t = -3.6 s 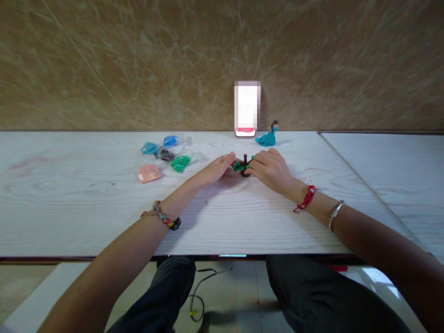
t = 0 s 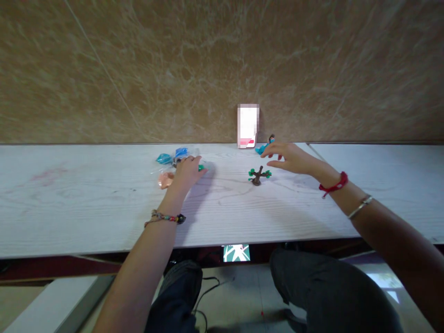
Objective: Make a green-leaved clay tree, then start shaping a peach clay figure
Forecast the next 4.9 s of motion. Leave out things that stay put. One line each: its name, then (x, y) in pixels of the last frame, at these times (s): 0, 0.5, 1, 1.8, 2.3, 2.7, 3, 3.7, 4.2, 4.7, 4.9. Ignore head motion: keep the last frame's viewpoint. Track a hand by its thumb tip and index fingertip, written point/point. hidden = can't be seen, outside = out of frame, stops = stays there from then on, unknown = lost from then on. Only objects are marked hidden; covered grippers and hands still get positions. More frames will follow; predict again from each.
plastic bag of green clay: (201, 167) (214, 169) (221, 165) (227, 154) (227, 159) (229, 155) (229, 159) (229, 157) (209, 166) (212, 165) (212, 165)
small green clay piece: hidden hidden hidden hidden hidden hidden hidden hidden (275, 129) (271, 138) (272, 140)
left hand: (205, 169)/(200, 159) (220, 174)/(222, 159) (226, 172)/(227, 154) (227, 157)/(220, 146) (224, 156)/(219, 145) (229, 156)/(227, 154) (230, 160)/(228, 160) (229, 156)/(225, 157) (210, 163)/(206, 159) (261, 183)/(247, 154) (261, 182)/(247, 156)
right hand: (267, 164)/(261, 160) (238, 160)/(233, 162) (232, 161)/(228, 162) (232, 160)/(229, 154) (231, 163)/(227, 157) (236, 159)/(229, 155) (231, 164)/(228, 159) (233, 160)/(235, 161) (275, 128)/(273, 134) (269, 136)/(271, 144) (270, 137)/(271, 143)

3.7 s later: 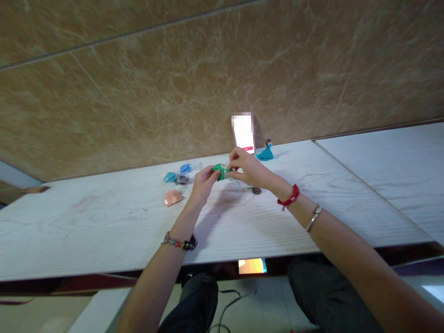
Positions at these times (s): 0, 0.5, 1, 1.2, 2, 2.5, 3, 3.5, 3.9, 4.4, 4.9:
plastic bag of green clay: (220, 172) (208, 180) stops
small green clay piece: hidden (262, 137) (261, 147) (263, 147) (261, 150) (259, 152) (256, 158) (251, 163) (255, 160) (257, 162) (257, 167)
left hand: (222, 170)/(220, 171) (210, 176)/(207, 173) (261, 191)/(243, 163) (262, 190)/(245, 165) (256, 194)/(242, 158) (255, 195)/(246, 162) (246, 190)/(246, 162) (236, 176)/(238, 168) (253, 185)/(250, 180) (258, 194)/(254, 182) (254, 192)/(251, 172)
right hand: (226, 173)/(228, 174) (261, 137)/(262, 142) (258, 144)/(262, 152) (261, 145)/(263, 151) (260, 149)/(261, 148) (259, 152)/(259, 155) (256, 164)/(253, 160) (251, 166)/(251, 163) (252, 158)/(255, 165) (253, 165)/(258, 165) (255, 171)/(255, 169)

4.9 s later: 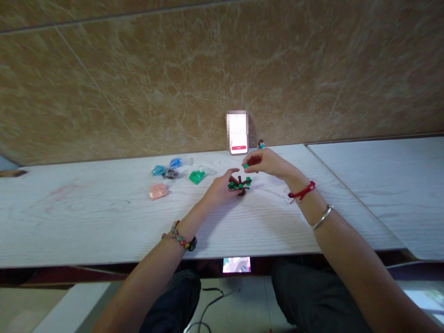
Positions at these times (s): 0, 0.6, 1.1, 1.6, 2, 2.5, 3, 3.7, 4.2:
small green clay piece: (246, 166) (243, 166) (284, 138) (247, 165) (244, 164) (242, 167) (243, 168) (240, 170) (240, 172)
left hand: (241, 192)/(240, 171) (241, 188)/(235, 163) (238, 182)/(232, 160) (229, 174)/(229, 163) (231, 175)/(232, 168) (236, 181)/(236, 177) stops
right hand: (243, 171)/(243, 169) (241, 166)/(244, 173) (279, 131)/(284, 146) (244, 172)/(242, 165) (242, 167)/(239, 165) (242, 170)/(239, 168) (240, 167)/(240, 174) (240, 169)/(238, 174) (241, 173)/(236, 174)

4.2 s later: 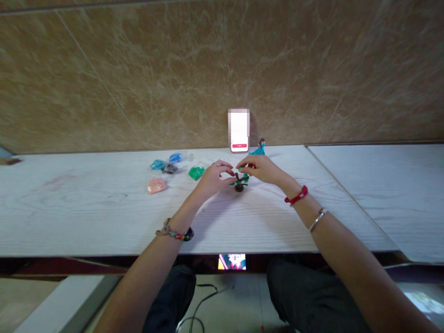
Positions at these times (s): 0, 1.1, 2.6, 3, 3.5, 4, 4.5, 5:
small green clay piece: (240, 169) (236, 171) (236, 171) (236, 172) (235, 171) (235, 171) (242, 154) (241, 157)
left hand: (236, 179)/(236, 177) (238, 177)/(237, 176) (238, 177)/(237, 175) (237, 178)/(236, 176) (238, 177)/(239, 175) (239, 177)/(237, 177) (239, 177)/(237, 176) (207, 165)/(204, 160)
right hand: (241, 170)/(236, 171) (239, 172)/(235, 172) (238, 173)/(232, 172) (239, 167)/(236, 167) (235, 172)/(234, 173) (236, 171)/(236, 170) (240, 157)/(241, 160) (237, 160)/(243, 158)

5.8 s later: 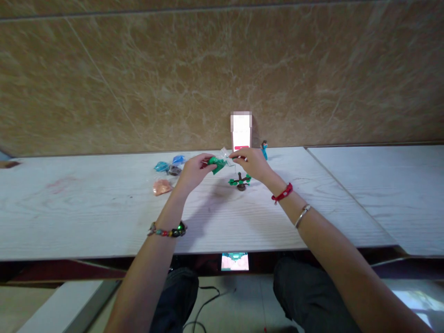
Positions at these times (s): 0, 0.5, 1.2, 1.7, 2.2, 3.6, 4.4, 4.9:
left hand: (216, 166)/(216, 158) (220, 167)/(222, 160) (223, 164)/(222, 162) (224, 161)/(220, 162) (223, 158)/(217, 160) (224, 166)/(215, 167) (219, 153)/(211, 160) (218, 150)/(211, 158)
right hand: (234, 160)/(228, 160) (227, 159)/(224, 160) (226, 169)/(222, 163) (224, 168)/(225, 165) (224, 166)/(227, 167) (225, 172)/(220, 168) (223, 167)/(218, 161) (224, 168)/(221, 164)

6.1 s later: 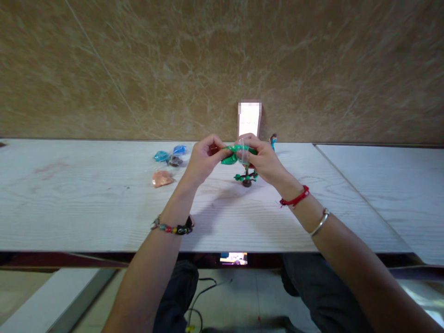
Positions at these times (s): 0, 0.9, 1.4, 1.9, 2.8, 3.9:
plastic bag of green clay: (232, 154) (205, 165) hidden hidden hidden hidden
larger green clay lump: (251, 151) (283, 175) (282, 188) (273, 189) (272, 188) (277, 183)
left hand: (234, 150)/(221, 152) (198, 163)/(202, 163) (210, 153)/(218, 143) (221, 158)/(232, 154) (215, 156)/(226, 153) (212, 153)/(223, 151)
right hand: (234, 151)/(234, 151) (278, 168)/(273, 169) (286, 191)/(270, 176) (274, 191)/(263, 184) (275, 194)/(265, 187) (280, 191)/(269, 181)

